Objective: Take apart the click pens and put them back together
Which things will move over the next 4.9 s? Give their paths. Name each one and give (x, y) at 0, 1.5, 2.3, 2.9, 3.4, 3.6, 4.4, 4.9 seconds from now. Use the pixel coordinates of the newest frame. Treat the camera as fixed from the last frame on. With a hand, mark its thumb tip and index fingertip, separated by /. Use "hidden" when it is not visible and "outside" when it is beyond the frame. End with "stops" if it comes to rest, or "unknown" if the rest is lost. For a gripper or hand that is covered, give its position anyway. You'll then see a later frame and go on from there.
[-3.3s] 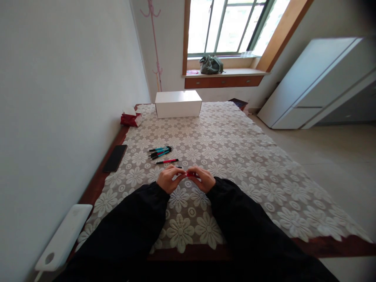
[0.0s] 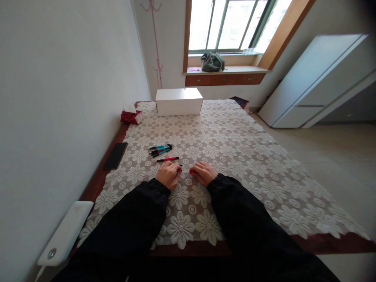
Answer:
left hand: (180, 173)/(181, 173) (175, 169)/(179, 164) (175, 169)/(179, 167) (177, 169)/(180, 168) stops

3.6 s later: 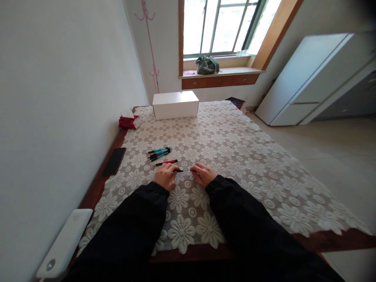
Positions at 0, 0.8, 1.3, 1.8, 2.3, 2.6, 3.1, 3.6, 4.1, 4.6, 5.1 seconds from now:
red click pen: (193, 172) (193, 173) (191, 173) (189, 173) (190, 174) (190, 173) (189, 172) (188, 172) (188, 173) (189, 172) (187, 168)

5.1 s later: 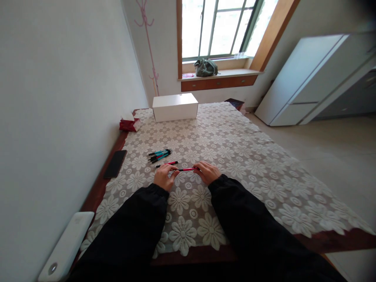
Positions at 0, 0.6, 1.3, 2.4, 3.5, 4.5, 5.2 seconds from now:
red click pen: (187, 169) (186, 170) (187, 170) (188, 168) (194, 164) (207, 159) (207, 159)
red click pen: (168, 164) (168, 164) (168, 164) (168, 164) (168, 164) (182, 174) (169, 164)
left hand: (178, 171)/(177, 171) (177, 170)/(177, 173) (177, 171)/(178, 170) (180, 173)/(181, 171) (175, 170)/(176, 164) (180, 174)/(182, 174) (164, 166)/(163, 164)
right hand: (193, 171)/(193, 170) (195, 169)/(198, 173) (196, 169)/(195, 168) (196, 168)/(194, 166) (203, 164)/(201, 165) (190, 178)/(186, 170) (194, 172)/(191, 168)

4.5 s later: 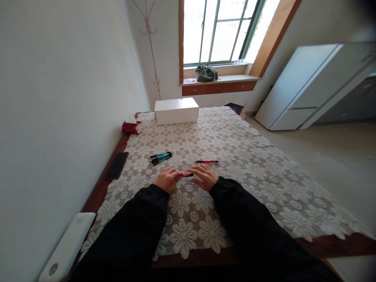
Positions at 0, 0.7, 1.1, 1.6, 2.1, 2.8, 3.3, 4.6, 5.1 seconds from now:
red click pen: (183, 175) (170, 166) (170, 166) (170, 166) (172, 166) (167, 161) stops
blue click pen: hidden (163, 159) (164, 159) (167, 160) (180, 169) (175, 166) (175, 167) (185, 176) (186, 176)
left hand: (181, 176)/(183, 176) (165, 168)/(164, 165) (161, 166)/(161, 159) (163, 166)/(165, 166) (172, 173)/(176, 175) (168, 171)/(170, 168) (169, 172)/(171, 169) (178, 177)/(179, 176) (178, 177)/(180, 176)
right hand: (191, 180)/(187, 172) (194, 174)/(192, 170) (194, 175)/(192, 171) (194, 175)/(192, 173) (208, 164)/(203, 157) (215, 164)/(212, 163) (218, 165)/(212, 157) (203, 166)/(199, 162) (203, 167)/(200, 163)

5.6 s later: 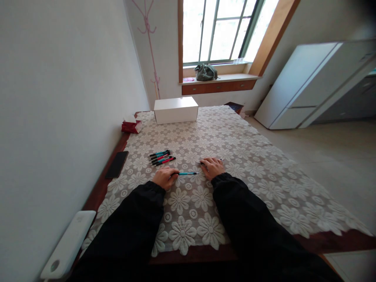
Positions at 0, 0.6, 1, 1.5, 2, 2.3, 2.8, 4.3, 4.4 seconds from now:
right hand: (202, 166)/(200, 163) (203, 166)/(200, 158) (196, 169)/(193, 169) (192, 176)/(192, 177) (190, 178)/(190, 179) (188, 179)/(190, 180) (189, 178)/(189, 177) (188, 180)/(187, 175) (190, 177)/(189, 174)

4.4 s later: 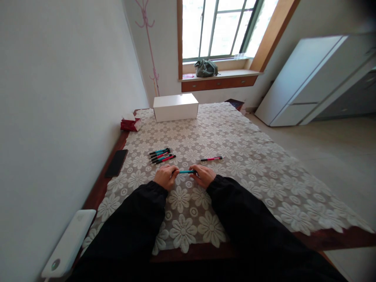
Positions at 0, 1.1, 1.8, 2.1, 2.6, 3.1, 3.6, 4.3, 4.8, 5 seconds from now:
blue click pen: (185, 172) (185, 175) (186, 174) (186, 173) (186, 174) (186, 176) (196, 168) (209, 165) hidden hidden
left hand: (179, 171)/(178, 173) (184, 178)/(183, 174) (183, 177)/(179, 175) (184, 178)/(181, 174) (182, 175)/(180, 178) (184, 177)/(182, 178) (178, 172)/(179, 172) (183, 178)/(184, 177) (178, 176)/(180, 173) (177, 175)/(179, 174)
right hand: (190, 175)/(189, 171) (188, 176)/(188, 177) (190, 176)/(189, 175) (191, 176)/(188, 172) (189, 176)/(187, 176) (188, 176)/(187, 176) (197, 169)/(195, 169) (191, 173)/(190, 176) (195, 171)/(193, 173) (195, 171)/(194, 173)

